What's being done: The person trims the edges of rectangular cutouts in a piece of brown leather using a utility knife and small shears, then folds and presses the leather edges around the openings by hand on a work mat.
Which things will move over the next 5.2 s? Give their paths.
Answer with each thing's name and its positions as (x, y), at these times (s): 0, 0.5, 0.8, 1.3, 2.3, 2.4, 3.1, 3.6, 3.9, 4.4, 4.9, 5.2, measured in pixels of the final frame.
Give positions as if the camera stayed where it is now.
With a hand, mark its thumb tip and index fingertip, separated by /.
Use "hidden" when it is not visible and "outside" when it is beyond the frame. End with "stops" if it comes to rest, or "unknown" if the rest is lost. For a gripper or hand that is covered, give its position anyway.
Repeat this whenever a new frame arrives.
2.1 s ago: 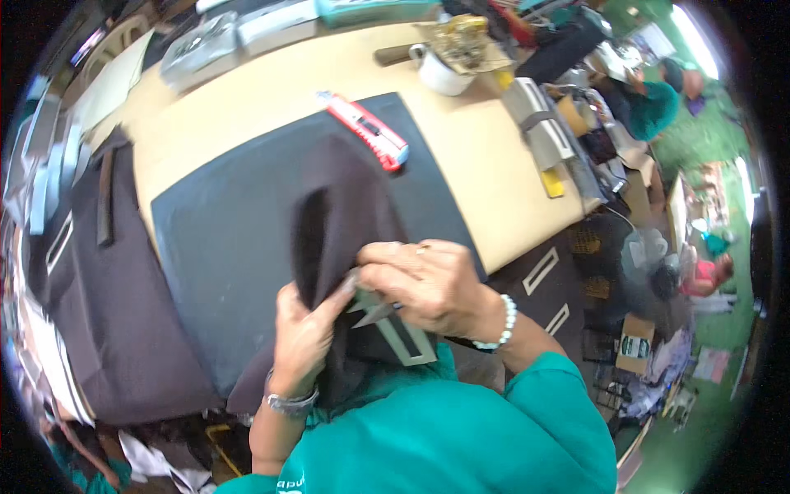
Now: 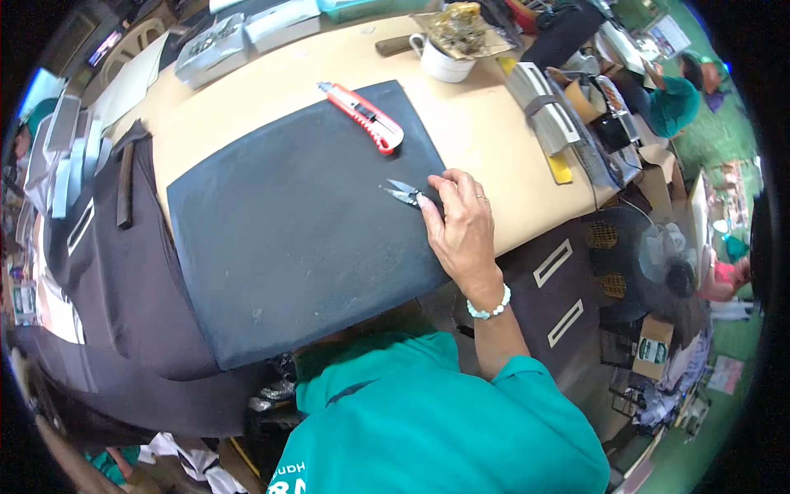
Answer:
brown leather panel with rectangular cutout: (154, 395) (235, 273) (228, 289) (220, 293) (218, 295) (221, 291) (228, 282) (240, 285) (236, 285) (239, 285) (241, 290) (244, 290)
small black thread snips: (413, 196) (444, 203) (348, 265) (363, 266) (358, 290) (362, 285) (367, 271) (434, 200) (416, 188) stops
left hand: (37, 340)/(36, 330) (309, 221)/(310, 208) (306, 231)/(306, 219) (306, 239)/(305, 232) (306, 242)/(313, 232) (312, 246)/(320, 237) (322, 249)/(331, 242) (319, 233)/(334, 220) (324, 236)/(338, 224) (335, 242)/(347, 231) (337, 250)/(350, 240) (338, 255)/(347, 247)
right hand: (422, 200)/(433, 184) (440, 195)/(434, 181) (348, 272)/(342, 255) (352, 247)/(359, 247) (361, 269)/(356, 272) (366, 270)/(360, 273) (374, 258)/(372, 260) (420, 198)/(425, 180) (392, 211)/(385, 178) (349, 231)/(349, 223) (355, 244)/(339, 203) (344, 236)/(339, 219)

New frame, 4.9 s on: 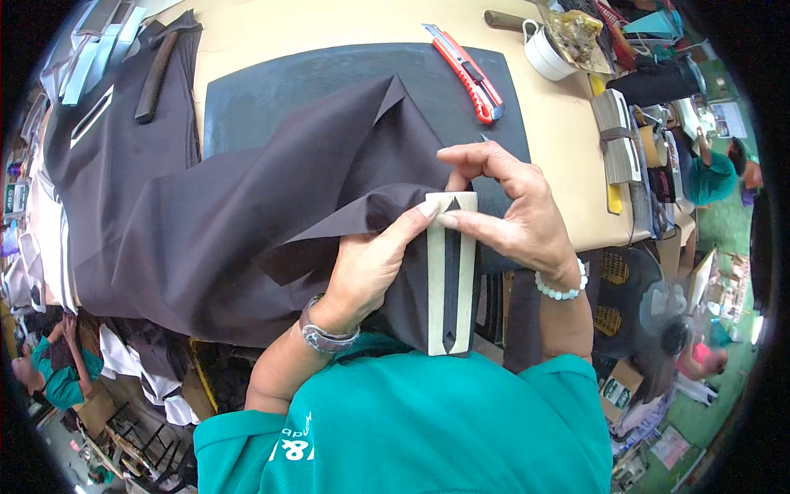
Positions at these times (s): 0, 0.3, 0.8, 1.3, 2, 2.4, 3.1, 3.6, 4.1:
brown leather panel with rectangular cutout: (290, 222) (291, 223) (282, 223) (273, 226) (266, 213) (278, 199) (291, 204) (284, 218) (273, 224)
left hand: (425, 208)/(436, 201) (421, 213)/(428, 207) (395, 179)/(414, 167) (362, 163)/(388, 145) (393, 256)/(412, 228) (411, 226)/(413, 215) (399, 228)/(404, 221) (357, 214)/(360, 197) (349, 203)/(344, 184)
right hand: (448, 209)/(444, 158) (437, 195)/(428, 174) (443, 210)/(458, 168) (422, 226)/(438, 176) (454, 240)/(451, 197) (450, 242)/(448, 215) (455, 250)/(464, 209) (438, 231)/(461, 177) (406, 211)/(424, 154)

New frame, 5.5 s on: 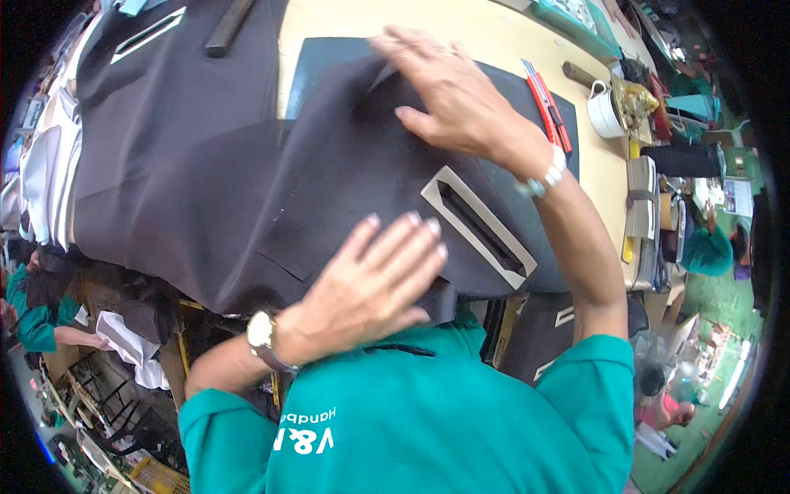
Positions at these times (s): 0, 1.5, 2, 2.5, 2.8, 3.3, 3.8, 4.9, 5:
brown leather panel with rectangular cutout: (327, 191) (324, 83) outside (350, 167) (361, 144) (361, 144) (362, 137) (358, 142) (356, 143)
left hand: (413, 316)/(432, 249) (173, 93)/(182, 85) (65, 113)/(51, 90) (218, 279)/(205, 241) (480, 273)/(491, 203) (450, 203)/(476, 145) (435, 145)/(429, 137) (410, 149)/(409, 137) (400, 146)/(399, 134)
right hand: (401, 104)/(384, 47) (595, 21)/(591, 22) (665, 38)/(674, 33) (552, 218)/(574, 198) (642, 301)/(536, 193) (515, 183)/(484, 157) (462, 166)/(468, 153) (452, 153)/(474, 117) (456, 155)/(479, 118)

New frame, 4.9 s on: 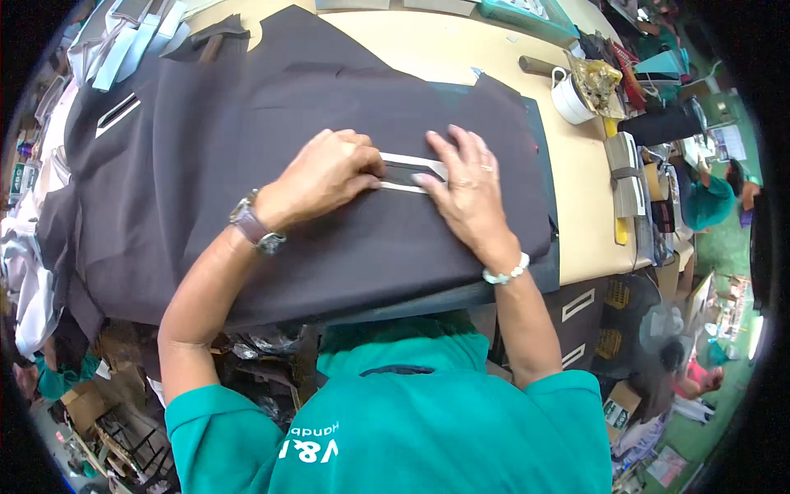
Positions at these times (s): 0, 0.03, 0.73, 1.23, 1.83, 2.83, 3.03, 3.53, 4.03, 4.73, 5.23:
brown leather panel with rectangular cutout: (327, 185) (326, 186) (310, 192) (306, 194) (303, 195) (290, 197) (291, 199) (280, 194) (290, 190) (162, 242) (239, 442)
left hand: (376, 182)/(374, 171) (367, 182)/(364, 171) (335, 179)/(327, 168) (335, 179)/(328, 170) (336, 180)/(328, 169) (330, 181)/(316, 153) (327, 185)/(315, 155) (293, 142)/(256, 92) (280, 134)/(275, 119) (97, 410)/(87, 403) (138, 448)/(131, 441)
right hand: (419, 178)/(434, 138) (424, 179)/(440, 138) (403, 174)/(417, 131) (420, 180)/(435, 138) (403, 192)/(412, 146) (347, 167)/(351, 124) (347, 169)/(351, 124) (382, 114)/(398, 80) (368, 110)/(380, 85) (215, 340)/(201, 332) outside/(272, 491)

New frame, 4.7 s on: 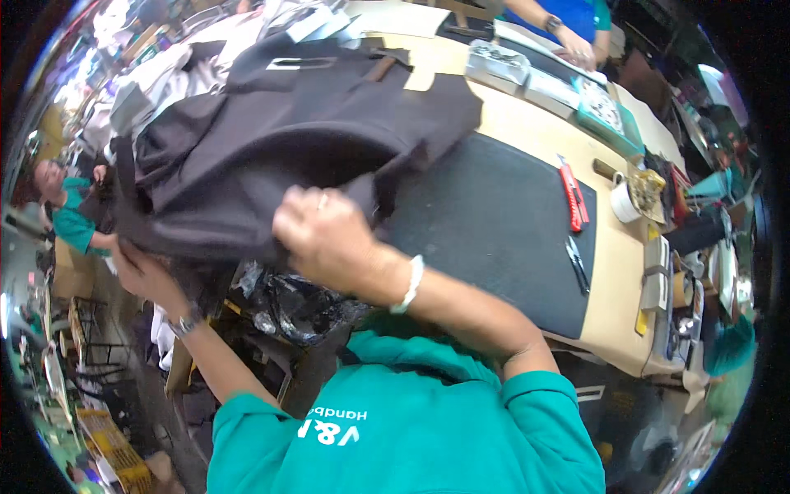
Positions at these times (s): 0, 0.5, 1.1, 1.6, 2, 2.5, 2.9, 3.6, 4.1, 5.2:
brown leather panel with rectangular cutout: (290, 167) (227, 376) (296, 197) (287, 137) (300, 108) (293, 121) (290, 122) (287, 130) stops
left hand: (128, 244)/(121, 235) (124, 315)/(121, 307) (202, 107)/(198, 105) (200, 77)/(198, 77) (261, 60)/(225, 51) (289, 65)/(271, 50) (340, 69)/(328, 56) (349, 80)/(330, 59) (330, 66)/(328, 57) (346, 84)/(336, 54)
right hand: (299, 247)/(298, 230) (254, 429)/(240, 417) (372, 122)/(385, 97) (368, 81)/(362, 68) (366, 66)/(376, 42) (374, 78)/(385, 60) (383, 69)/(393, 62) (384, 41)/(402, 33) (354, 82)/(370, 76) (551, 433)/(562, 440)

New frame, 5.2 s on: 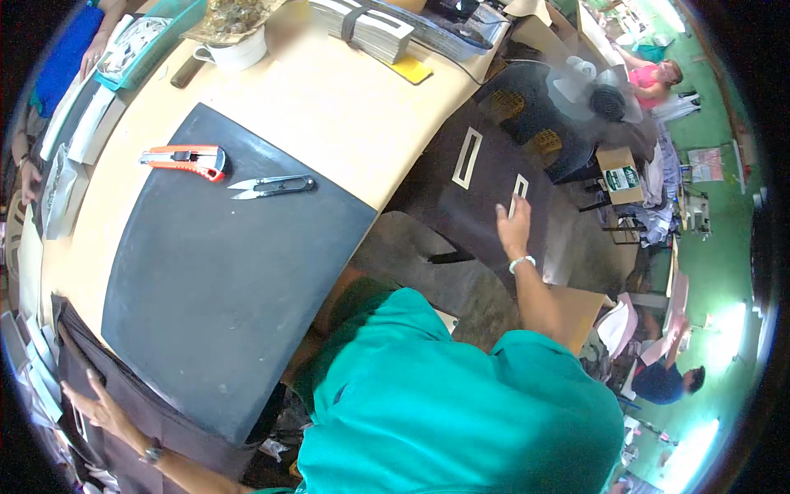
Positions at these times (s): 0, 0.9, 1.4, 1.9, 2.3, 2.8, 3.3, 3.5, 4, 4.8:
small black thread snips: (273, 186) (273, 186) (273, 186) (273, 186) (273, 186) (273, 186) (273, 186) (273, 186) (273, 186) (299, 196)
brown leather panel with rectangular cutout: (500, 204) (556, 226) (451, 249) (278, 362) outside (152, 415) (182, 376) (190, 364) (210, 363) (192, 357)
left hand: (84, 376)/(62, 382) (166, 369)/(130, 357) (307, 339)/(285, 306) outside unknown
right hand: (497, 206)/(513, 195) (621, 195)/(616, 196) (259, 332)/(262, 312) (215, 479)/(191, 467) outside (139, 363)/(134, 351) (234, 255)/(213, 206) (290, 167)/(282, 139) (332, 164)/(337, 152) (317, 211)/(316, 180)

